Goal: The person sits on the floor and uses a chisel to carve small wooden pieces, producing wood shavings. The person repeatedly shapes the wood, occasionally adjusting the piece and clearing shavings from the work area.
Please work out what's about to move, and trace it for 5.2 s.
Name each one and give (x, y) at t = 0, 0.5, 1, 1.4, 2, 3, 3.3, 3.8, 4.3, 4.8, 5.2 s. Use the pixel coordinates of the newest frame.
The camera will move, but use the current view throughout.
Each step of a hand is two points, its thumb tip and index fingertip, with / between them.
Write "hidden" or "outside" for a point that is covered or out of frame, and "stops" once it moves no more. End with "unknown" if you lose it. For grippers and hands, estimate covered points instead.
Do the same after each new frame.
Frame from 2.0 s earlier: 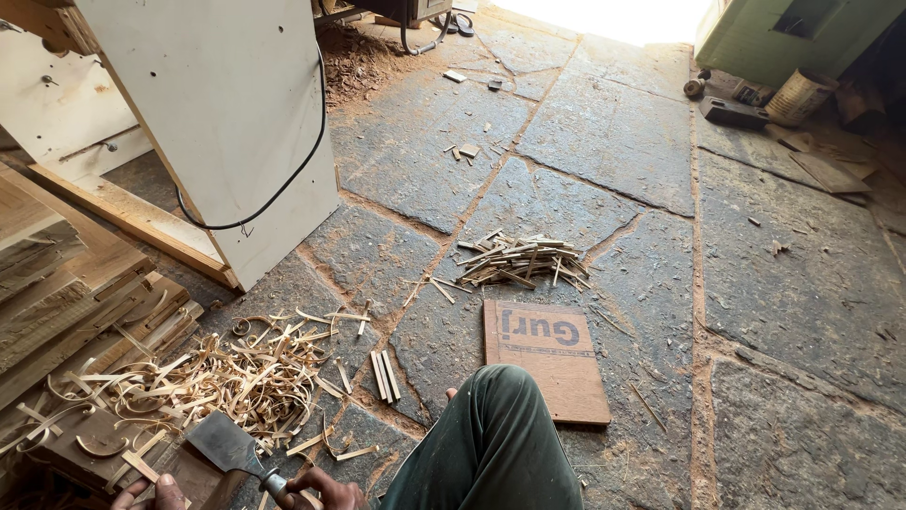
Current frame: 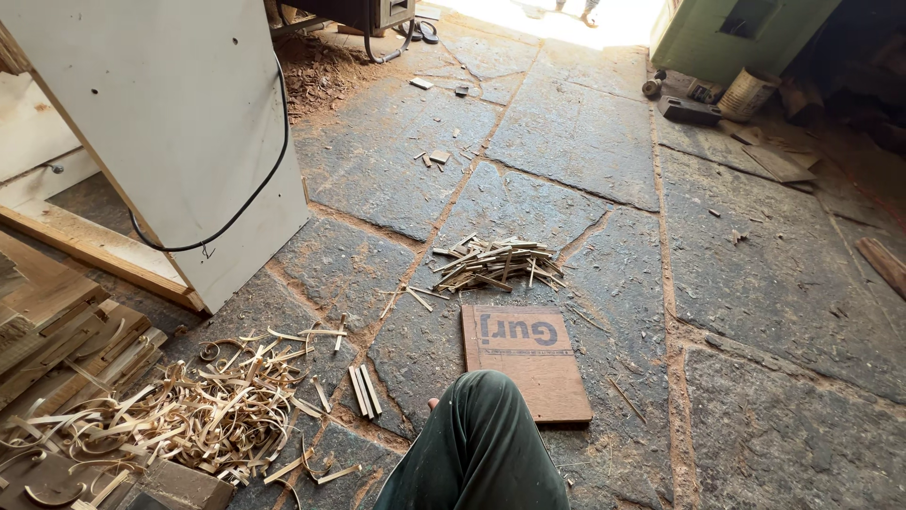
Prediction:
wide-blade chisel: hidden hidden hidden outside outside (218, 489) (226, 496) (220, 499) (217, 474) (192, 489) (222, 461)

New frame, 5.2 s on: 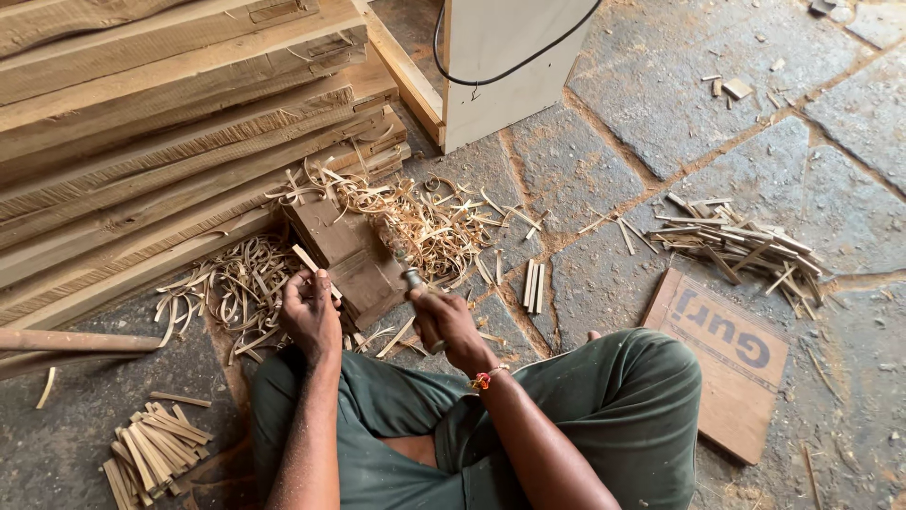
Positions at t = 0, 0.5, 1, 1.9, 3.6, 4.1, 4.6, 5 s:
wide-blade chisel: (409, 273) (452, 265) (451, 269) (421, 273) hidden (382, 248) (408, 292) (408, 295)
small thin wooden strip: (316, 271) (323, 268) (329, 267) (334, 264) hidden hidden (362, 260) (351, 263)
right hand: (418, 294)/(410, 306) (448, 289)/(443, 301) (449, 290)/(444, 302) (424, 311)/(430, 305) unknown

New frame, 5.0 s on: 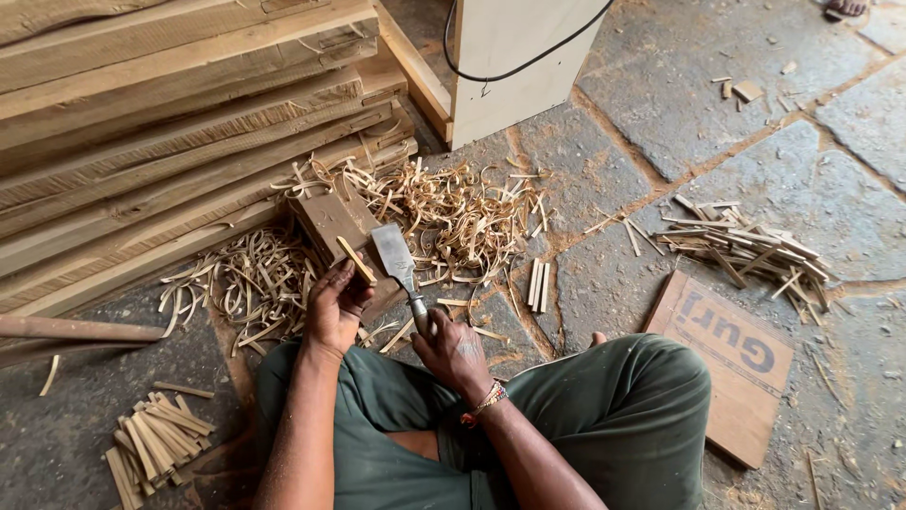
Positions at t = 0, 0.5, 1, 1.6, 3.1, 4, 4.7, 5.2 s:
small thin wooden strip: (355, 259) (355, 262) (363, 260) (363, 261) (363, 279) stops
left hand: (346, 267)/(357, 254) (350, 267)/(360, 263) (376, 272)/(370, 261) (365, 270)/(367, 269) (364, 274)/(356, 277) (385, 314)/(349, 272) (378, 310)/(348, 275) (387, 302)/(371, 276)

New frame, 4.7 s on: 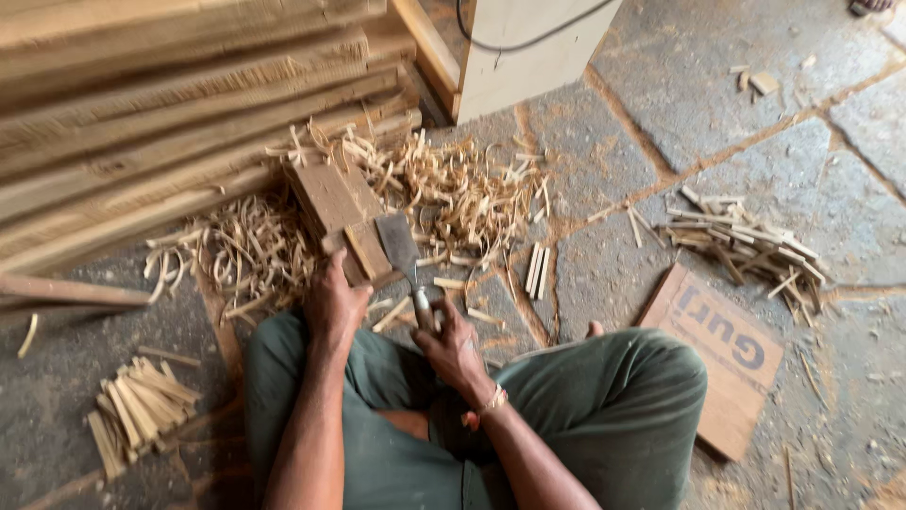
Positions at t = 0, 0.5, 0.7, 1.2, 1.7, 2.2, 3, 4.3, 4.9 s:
wide-blade chisel: (415, 285) (415, 285) (417, 285) (433, 284) (456, 340) (453, 342) (422, 306) (451, 350) (424, 308)
left hand: (371, 286)/(341, 249) (381, 279)/(366, 251) (381, 279)/(367, 252) (424, 275)/(405, 247) (498, 344)/(462, 342) (500, 343)/(459, 346) (470, 313)/(470, 266) (497, 350)/(487, 323) (468, 294)/(463, 241)
right hand: (416, 333)/(432, 309) (416, 333)/(432, 311) (418, 332)/(434, 311) (440, 336)/(453, 307) (495, 392)/(492, 368) (492, 392)/(487, 371) (450, 360)/(446, 355) (483, 400)/(481, 390) (439, 346)/(441, 348)

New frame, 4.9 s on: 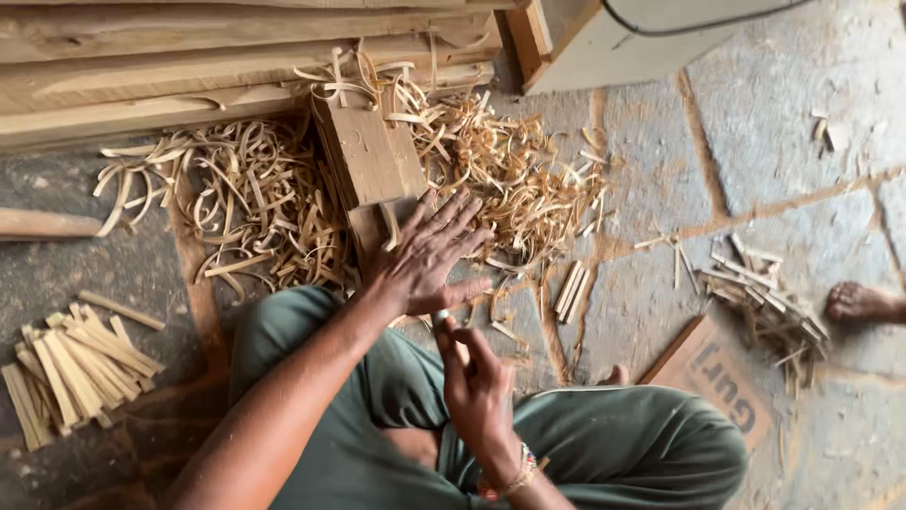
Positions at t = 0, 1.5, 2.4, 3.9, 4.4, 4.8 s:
wide-blade chisel: (435, 290) (431, 281) (432, 269) (434, 271) (439, 274) (454, 338)
small thin wooden strip: (391, 224) (391, 224) (313, 196) (365, 210) (379, 220) (390, 227)
left hand: (485, 286)/(491, 222) (486, 279)/(487, 227) (328, 215)/(320, 219) (366, 205)/(357, 204) (380, 195)/(369, 201) (500, 353)/(463, 342)
right hand: (448, 341)/(448, 342) (450, 336)/(448, 337) (447, 314)/(445, 300) (441, 315)/(440, 305) (447, 320)/(449, 303) (480, 401)/(480, 377)

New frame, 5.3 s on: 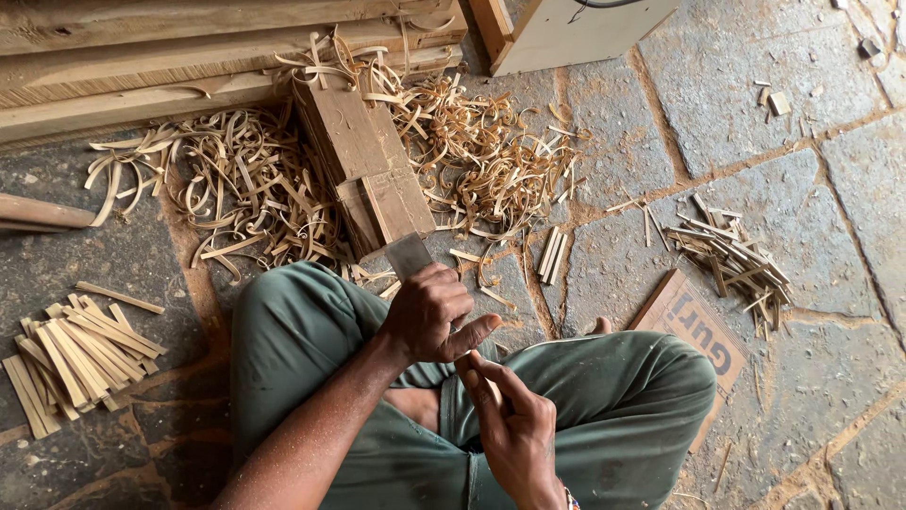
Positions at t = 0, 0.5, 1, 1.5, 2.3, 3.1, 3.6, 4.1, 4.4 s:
wide-blade chisel: (443, 319) (442, 321) (415, 270) (439, 247) (412, 272) (476, 263) (476, 263) (460, 286) (492, 286)
small thin wooden strip: (378, 210) (378, 210) (378, 210) (378, 210) (378, 210) (378, 210) (378, 210) (378, 210) (363, 198)
left hand: (497, 323)/(448, 327) (497, 336)/(482, 305) (467, 272)/(470, 220) (476, 285)/(473, 237) (423, 170)/(415, 167) (597, 322)/(599, 319) (406, 185)/(407, 177) (308, 171)/(309, 159) (350, 191)/(337, 190)
right hand: (475, 379)/(474, 358) (468, 384)/(469, 383) (438, 325)/(437, 326) (465, 297)/(459, 290) (410, 329)/(423, 322) (802, 414)/(720, 343) (450, 270)/(452, 263) (401, 289)/(410, 280) (422, 307)/(435, 290)

